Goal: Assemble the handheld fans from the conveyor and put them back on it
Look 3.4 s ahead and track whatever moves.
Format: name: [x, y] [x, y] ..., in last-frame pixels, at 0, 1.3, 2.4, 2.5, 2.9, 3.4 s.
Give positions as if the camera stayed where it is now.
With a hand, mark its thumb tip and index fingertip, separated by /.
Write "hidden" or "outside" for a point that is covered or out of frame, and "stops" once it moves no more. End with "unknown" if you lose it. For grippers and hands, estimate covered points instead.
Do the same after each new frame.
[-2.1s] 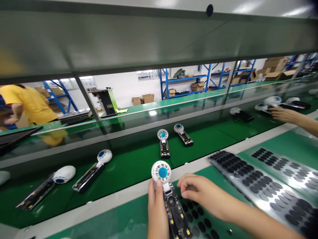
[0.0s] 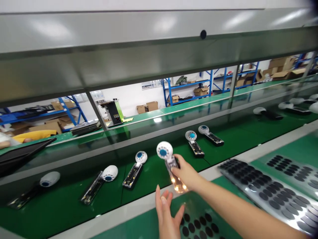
white-headed handheld fan with open black handle: [171, 166] [214, 138] stops
white-headed handheld fan with open black handle: [194, 144] [171, 212] [177, 219] stops
left hand: [158, 193]/[156, 188] [156, 188]/[176, 199] [164, 192]/[171, 191] stops
right hand: [174, 167]/[173, 158] [195, 217]/[186, 217] [186, 213]/[186, 219] [186, 214]/[186, 219] stops

